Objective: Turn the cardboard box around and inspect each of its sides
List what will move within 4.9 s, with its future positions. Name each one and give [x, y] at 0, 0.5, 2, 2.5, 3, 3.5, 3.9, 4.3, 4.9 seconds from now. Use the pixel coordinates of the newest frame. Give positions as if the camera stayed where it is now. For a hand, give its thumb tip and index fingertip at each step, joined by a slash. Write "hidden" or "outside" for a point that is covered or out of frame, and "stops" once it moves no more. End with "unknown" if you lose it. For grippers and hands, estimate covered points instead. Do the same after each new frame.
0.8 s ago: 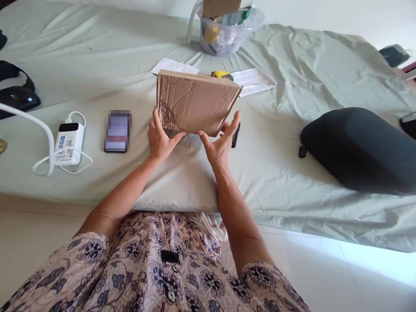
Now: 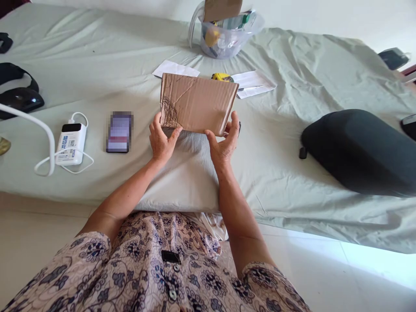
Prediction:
brown cardboard box: [197, 104] [197, 112] [193, 107] [198, 116] [196, 107] [193, 106] [185, 105] [192, 101] [196, 98]
left hand: [181, 127]/[162, 113] [169, 121]/[164, 119] [176, 126]/[153, 110] [160, 119]/[158, 115] [158, 124]/[159, 123] [170, 132]/[157, 117] [177, 131]/[150, 109] [184, 142]/[173, 115] [190, 138]/[184, 113]
right hand: [206, 129]/[230, 110] [226, 124]/[227, 114] [209, 130]/[225, 115] [238, 127]/[232, 115] [212, 134]/[214, 130] [201, 139]/[210, 136] [192, 137]/[203, 136] [183, 144]/[187, 147] [194, 131]/[217, 107]

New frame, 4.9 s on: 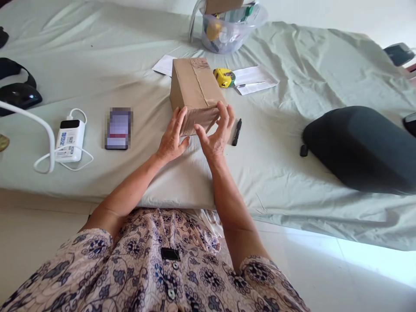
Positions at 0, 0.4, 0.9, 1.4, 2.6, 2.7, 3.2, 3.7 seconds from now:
brown cardboard box: [196, 94] [201, 93] [196, 99] [197, 95] [196, 96] [195, 98] [194, 98] [207, 107]
left hand: [190, 135]/[184, 109] [187, 135]/[186, 116] [179, 126]/[175, 108] [176, 133]/[172, 131] [189, 135]/[163, 107] [190, 137]/[160, 106] [188, 135]/[159, 105] [188, 143]/[170, 105]
right hand: [194, 128]/[217, 103] [202, 123]/[216, 115] [211, 123]/[212, 122] [197, 136]/[202, 136] [187, 137]/[192, 141] [186, 139]/[190, 142] [200, 134]/[210, 119] [218, 130]/[253, 104]

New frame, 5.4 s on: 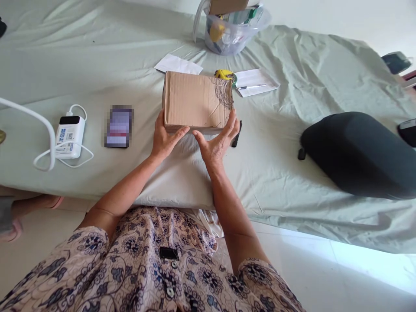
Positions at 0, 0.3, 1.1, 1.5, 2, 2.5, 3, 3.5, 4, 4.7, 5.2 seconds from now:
brown cardboard box: [198, 101] [195, 102] [191, 109] [185, 109] [196, 104] [192, 104] [194, 105] [192, 102] [194, 99] [195, 96] [197, 96]
right hand: [191, 133]/[231, 109] [201, 128]/[230, 108] [222, 125]/[224, 109] [213, 127]/[213, 115] [210, 127]/[228, 110] [201, 128]/[228, 108] [228, 124]/[227, 114] [215, 130]/[214, 129] [213, 132]/[215, 132] [205, 127]/[217, 129] [208, 125]/[220, 128]

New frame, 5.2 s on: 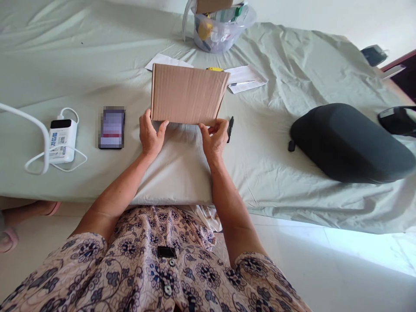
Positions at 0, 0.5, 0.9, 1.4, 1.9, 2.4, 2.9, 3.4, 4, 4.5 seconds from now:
brown cardboard box: [188, 94] [186, 107] [185, 103] [182, 100] [181, 105] [180, 105] [176, 103] stops
black marker pen: [230, 129] [230, 129] [230, 129] [230, 129] [230, 129] [230, 129] [228, 125] [236, 122] [211, 132] [225, 128]
left hand: [166, 121]/[150, 110] [152, 115]/[151, 114] [152, 114]/[150, 115] [153, 114]/[148, 113] [158, 117]/[145, 106] [157, 117]/[143, 105] [153, 114]/[140, 102] stops
right hand: [200, 123]/[212, 125] [220, 118]/[215, 124] [204, 126]/[210, 126] [196, 126]/[204, 129] unknown

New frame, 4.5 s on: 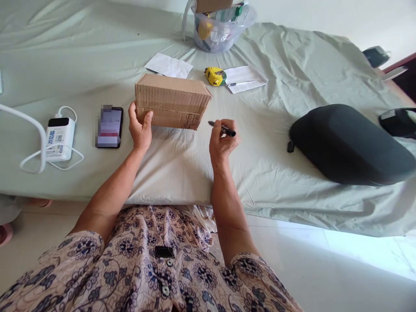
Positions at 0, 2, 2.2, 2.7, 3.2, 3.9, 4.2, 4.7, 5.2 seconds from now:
smartphone: [109, 127] [109, 127] [109, 127] [111, 127] [117, 128] [124, 132] [122, 130] [165, 138] [179, 134]
left hand: [150, 112]/[136, 100] [149, 120]/[138, 105] [144, 119]/[134, 102] [106, 126]/[94, 119] [100, 125]/[95, 116] [113, 128]/[114, 122] [112, 127]/[109, 118] [152, 132]/[149, 123] [168, 130]/[164, 122]
right hand: [217, 121]/[214, 127] [205, 127]/[203, 123] [208, 127]/[204, 124] [208, 127]/[204, 122] [209, 126]/[206, 122] [210, 125]/[207, 125] [195, 135]/[196, 138] [182, 172]/[170, 157] [179, 171]/[180, 168]

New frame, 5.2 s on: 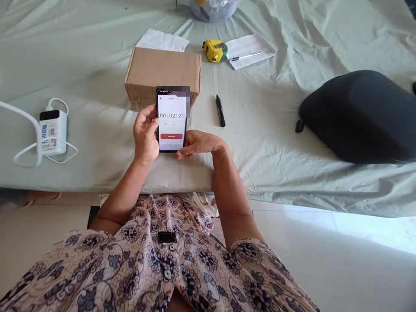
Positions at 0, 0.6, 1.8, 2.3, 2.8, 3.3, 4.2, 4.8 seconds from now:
brown cardboard box: [163, 76] [163, 76] [163, 76] [163, 76] [163, 76] [163, 76] [172, 80] [169, 86]
smartphone: [172, 120] [108, 120] [103, 120] stops
left hand: [159, 116]/[156, 108] [96, 119]/[90, 107] unknown
right hand: [175, 159]/[177, 156] [177, 148]/[179, 146] [180, 137]/[178, 131] [180, 137]/[177, 130] [180, 135]/[178, 129] [202, 101]/[204, 115] [177, 112]/[198, 106] [188, 113]/[189, 109]

